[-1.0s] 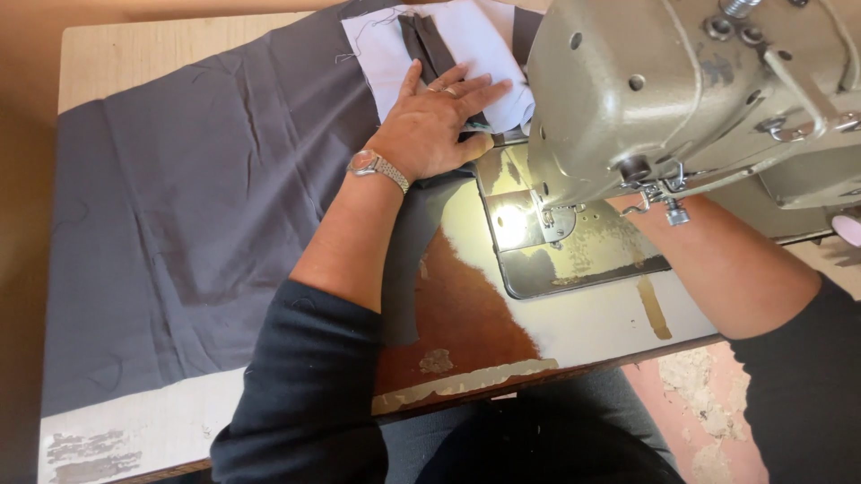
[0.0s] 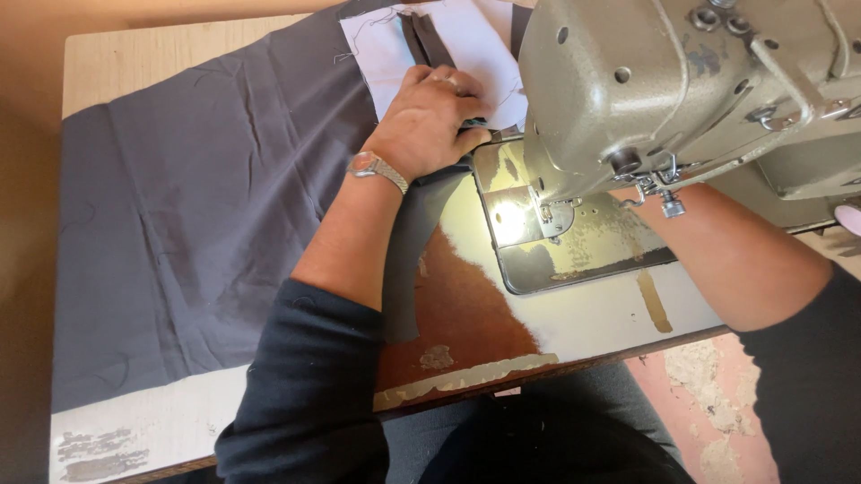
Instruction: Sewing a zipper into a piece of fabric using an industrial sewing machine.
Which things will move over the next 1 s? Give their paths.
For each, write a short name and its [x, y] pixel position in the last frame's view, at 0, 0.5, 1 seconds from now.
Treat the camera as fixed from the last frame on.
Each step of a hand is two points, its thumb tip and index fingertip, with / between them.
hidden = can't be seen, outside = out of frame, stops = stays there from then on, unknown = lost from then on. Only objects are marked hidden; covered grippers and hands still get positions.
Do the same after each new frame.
gray fabric with white lining and zipper: [262, 198] [260, 194] [198, 223]
left hand: [479, 128]/[483, 114] [478, 91]/[462, 106] [332, 108]/[259, 69]
right hand: [573, 92]/[565, 83] [618, 81]/[606, 82] [633, 197]/[657, 203]

